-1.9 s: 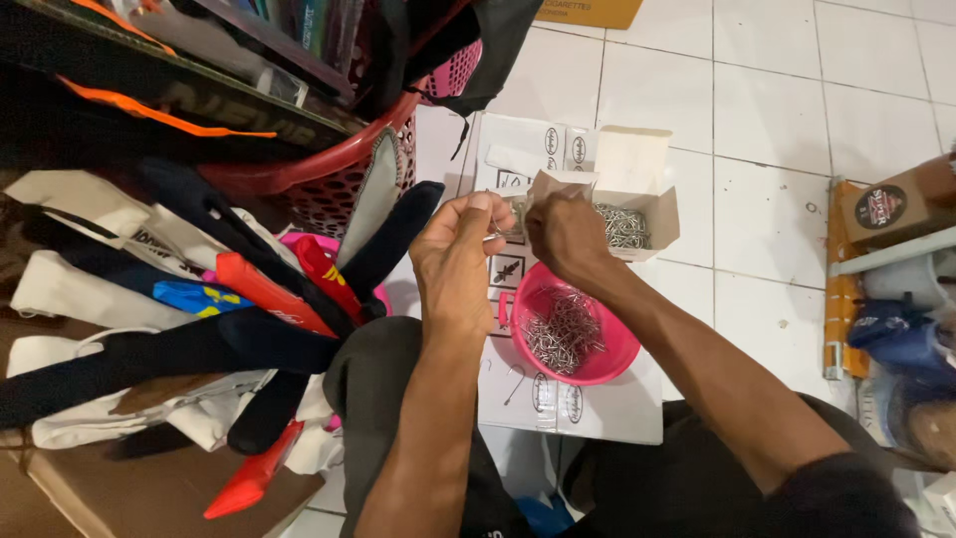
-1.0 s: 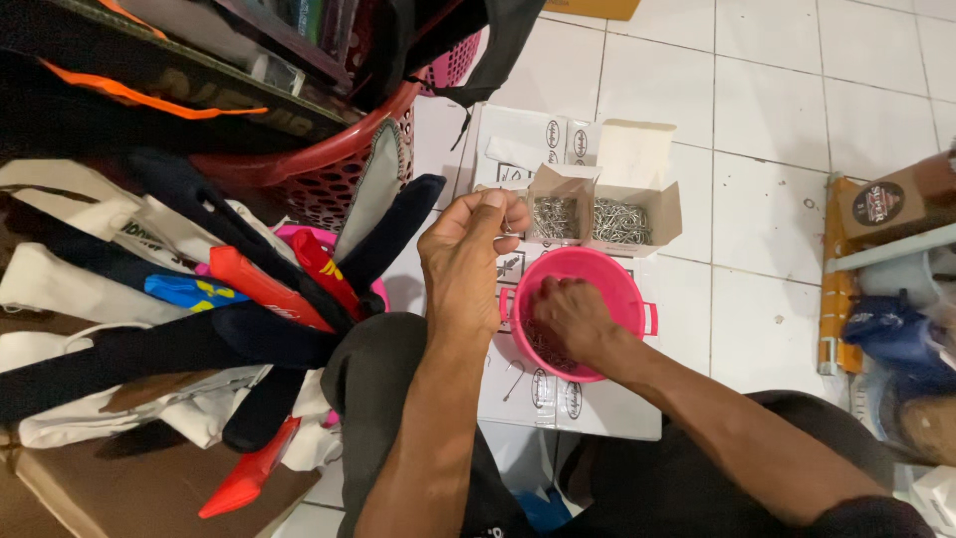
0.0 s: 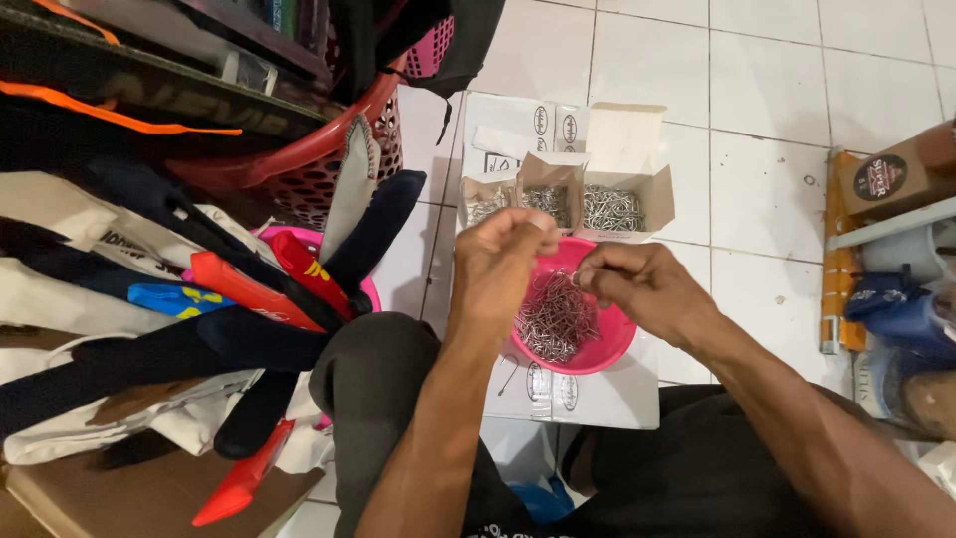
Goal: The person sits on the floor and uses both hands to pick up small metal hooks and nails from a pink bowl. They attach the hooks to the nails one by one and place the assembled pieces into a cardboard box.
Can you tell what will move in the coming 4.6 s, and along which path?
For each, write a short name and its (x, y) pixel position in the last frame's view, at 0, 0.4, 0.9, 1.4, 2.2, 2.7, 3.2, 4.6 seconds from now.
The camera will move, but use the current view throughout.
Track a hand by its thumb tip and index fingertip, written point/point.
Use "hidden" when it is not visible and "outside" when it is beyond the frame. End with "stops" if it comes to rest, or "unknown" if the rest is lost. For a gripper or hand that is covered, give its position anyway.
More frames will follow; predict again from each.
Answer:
small silver metal hook: (547, 239) (576, 246) (566, 233) (520, 214) (502, 234) (516, 224) (519, 226) (528, 218)
small silver metal hook: (575, 278) (587, 248) (574, 237) (548, 214) hidden hidden hidden hidden
left hand: (545, 220)/(557, 223) (575, 236)/(584, 240) (562, 232)/(571, 236) (510, 206)/(524, 204) (496, 201)/(511, 204) (511, 210)/(520, 207) (517, 210)/(526, 205) (523, 215)/(534, 208)
right hand: (585, 279)/(573, 285) (586, 244)/(578, 251) (576, 240)/(578, 241) (553, 219)/(549, 211) (557, 314)/(555, 305) (540, 318)/(535, 302) (566, 313)/(553, 291) (582, 291)/(575, 286)

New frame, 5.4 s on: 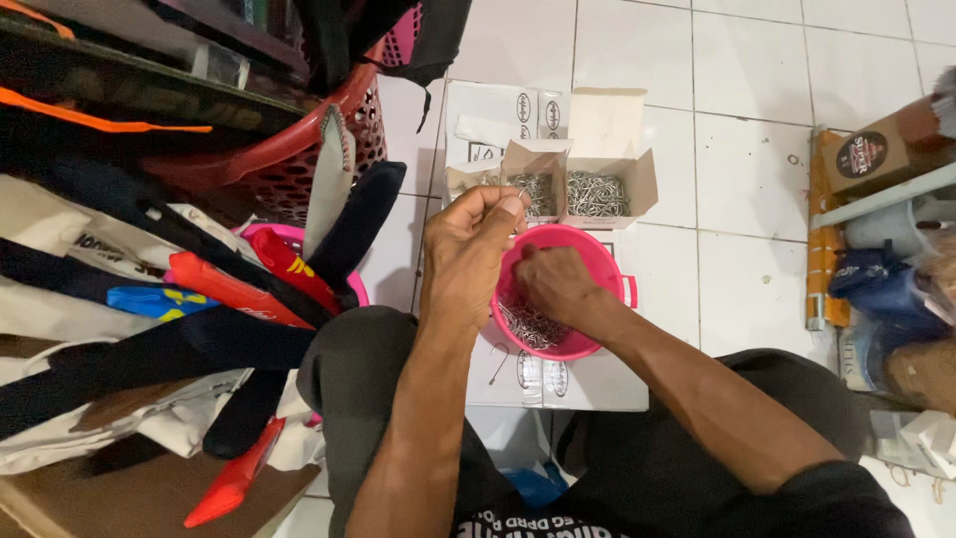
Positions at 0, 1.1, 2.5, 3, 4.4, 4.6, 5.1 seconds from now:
small silver metal hook: (521, 206) (520, 202) (547, 230) (546, 224) (521, 210) stops
small silver metal hook: hidden hidden (554, 225) (551, 219) (526, 208) (529, 206) (549, 187)
left hand: (517, 204)/(528, 199) (513, 202)/(527, 196) (553, 231)/(568, 227) (545, 229)/(563, 228) (517, 211)/(530, 199) (519, 212)/(530, 201) (509, 210)/(524, 205)
right hand: (533, 282)/(533, 284) (513, 303)/(516, 304) (553, 220)/(559, 221) (552, 213)/(555, 213) (536, 220)/(523, 218) (533, 209)/(530, 207) (550, 189)/(547, 196)

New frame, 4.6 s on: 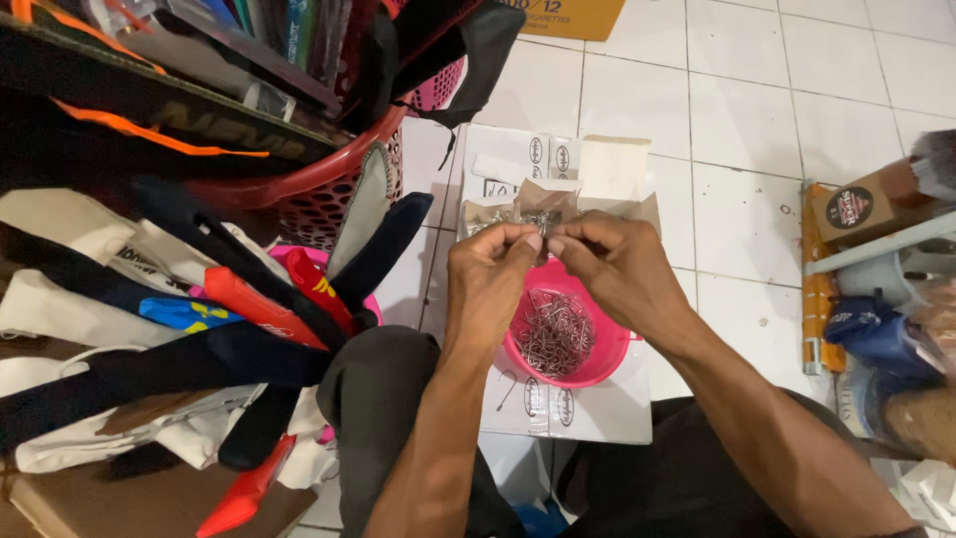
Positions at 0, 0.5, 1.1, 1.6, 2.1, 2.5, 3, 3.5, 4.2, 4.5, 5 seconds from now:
small silver metal hook: (539, 242) (535, 240) (516, 228) (517, 241) (519, 244) (520, 244) (521, 243) (546, 250) (564, 268) stops
small silver metal hook: (547, 238) (563, 223) hidden hidden hidden hidden hidden hidden hidden hidden hidden
left hand: (537, 243)/(547, 233) (527, 241)/(541, 237) (513, 226)/(522, 222) (513, 230)/(521, 224) (516, 230)/(522, 225) (518, 231)/(524, 226) (518, 231)/(525, 227) (541, 246)/(549, 246) (553, 258)/(568, 262) (555, 261)/(568, 267) (546, 256)/(553, 258)
right hand: (550, 240)/(547, 239) (563, 224)/(560, 231) (561, 238)/(560, 243) (541, 339)/(550, 343) (586, 321)/(587, 313) (532, 314)/(533, 311) (552, 306)/(549, 301) (580, 285)/(571, 261) (610, 258)/(596, 242) (607, 261)/(596, 251) (587, 289)/(576, 269)

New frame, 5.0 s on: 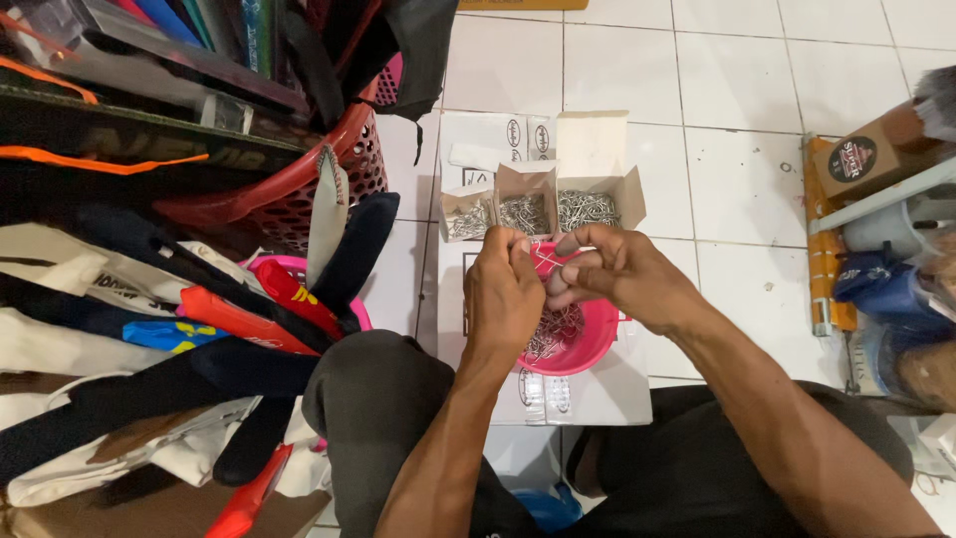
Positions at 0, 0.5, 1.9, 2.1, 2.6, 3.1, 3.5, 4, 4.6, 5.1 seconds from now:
small silver metal hook: (532, 251) (535, 249) (546, 238) (549, 235) (547, 242) (505, 234) (488, 224) (486, 227) (493, 229) (503, 233)
small silver metal hook: (550, 260) (556, 253) (555, 242) (556, 243) (554, 248) (556, 225) hidden hidden hidden hidden
left hand: (517, 246)/(526, 246) (522, 254)/(533, 261) (541, 241)/(544, 237) (548, 240)/(548, 235) (548, 240)/(546, 233) (501, 233)/(506, 225) (485, 226)/(492, 223) (481, 221)/(484, 217) (488, 226)/(494, 222) (498, 229)/(501, 223)
right hand: (564, 276)/(552, 255) (579, 260)/(559, 256) (565, 255)/(565, 248) (559, 254)/(559, 244) (555, 263)/(549, 262) (562, 226)/(558, 224) (553, 212)/(548, 202) (530, 300)/(523, 294) (519, 312)/(529, 316) (542, 299)/(533, 295)

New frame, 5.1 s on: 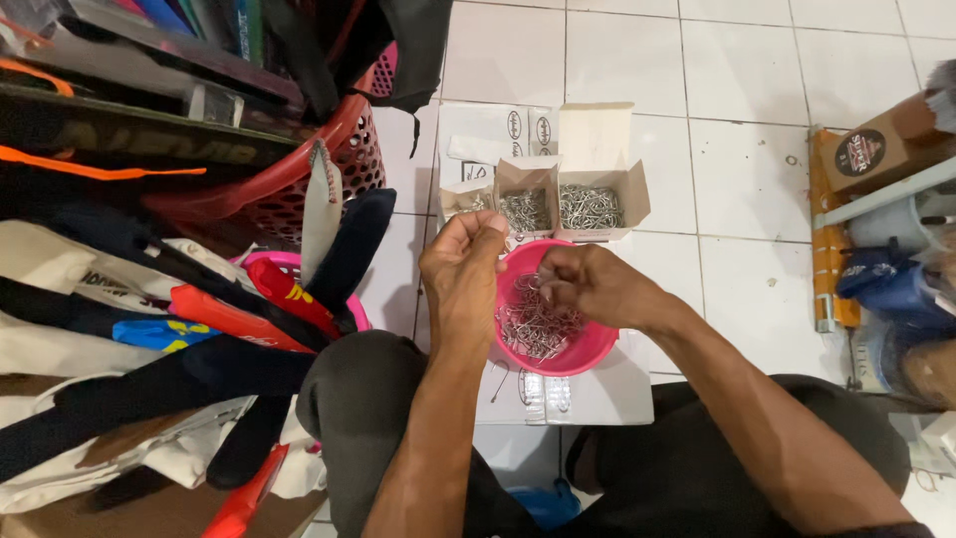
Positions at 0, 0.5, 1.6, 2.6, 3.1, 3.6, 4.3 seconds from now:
small silver metal hook: (505, 230) (550, 254) (546, 248) (551, 240) (549, 239) (531, 231) (508, 236)
small silver metal hook: (544, 279) (558, 259) (556, 269) (560, 245) (554, 246) (558, 233) hidden
left hand: (500, 226)/(503, 220) (545, 258)/(553, 259) (539, 247)/(552, 250) (546, 236)/(546, 229) (548, 240)/(548, 232) (524, 232)/(528, 226) (500, 222)/(504, 218)
right hand: (544, 297)/(535, 293) (551, 271)/(549, 273) (564, 280)/(570, 277) (557, 263)/(555, 265) (551, 260)/(552, 262) (564, 234)/(566, 234) (539, 279)/(540, 276)

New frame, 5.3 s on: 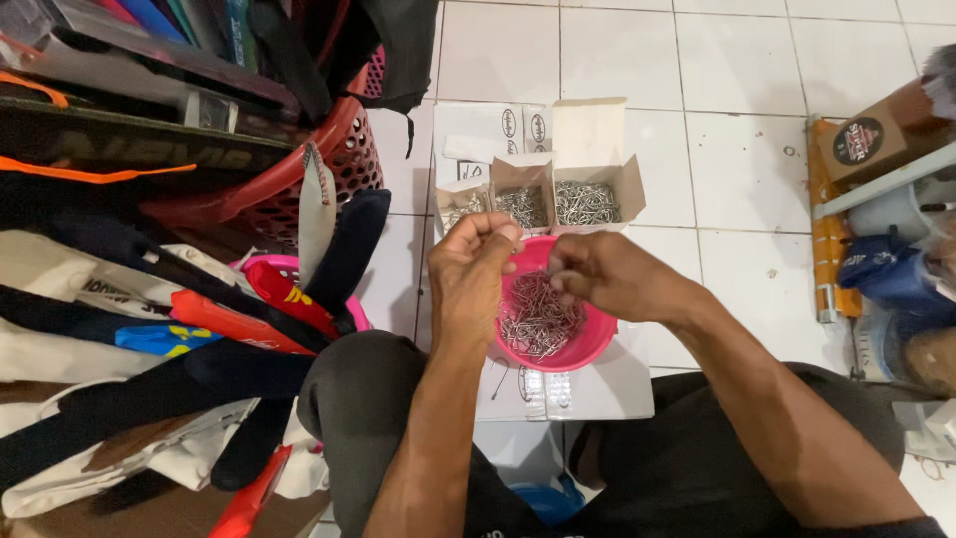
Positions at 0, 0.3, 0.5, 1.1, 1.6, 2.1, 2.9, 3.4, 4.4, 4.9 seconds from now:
small silver metal hook: (517, 239) (535, 245) (539, 248) (549, 262) (540, 261) (441, 220) (459, 220) (479, 225) (545, 258) (521, 244)
small silver metal hook: (551, 273) (556, 248) (555, 245) (558, 244) (547, 242) hidden hidden hidden hidden hidden
left hand: (511, 231)/(513, 222) (534, 243)/(535, 235) (537, 244)/(538, 236) (548, 256)/(551, 251) (540, 253)/(545, 247) (435, 219)/(439, 209) (451, 217)/(456, 211) (474, 220)/(477, 213) (542, 255)/(546, 250) (522, 244)/(525, 237)
right hand: (559, 289)/(551, 289) (554, 256)/(551, 255) (561, 258)/(548, 259) (572, 242)/(556, 205) (556, 237)/(542, 213) (508, 221)/(502, 208) (540, 304)/(534, 303) (538, 294)/(544, 303) (560, 247)/(559, 241) (558, 225)/(557, 216)

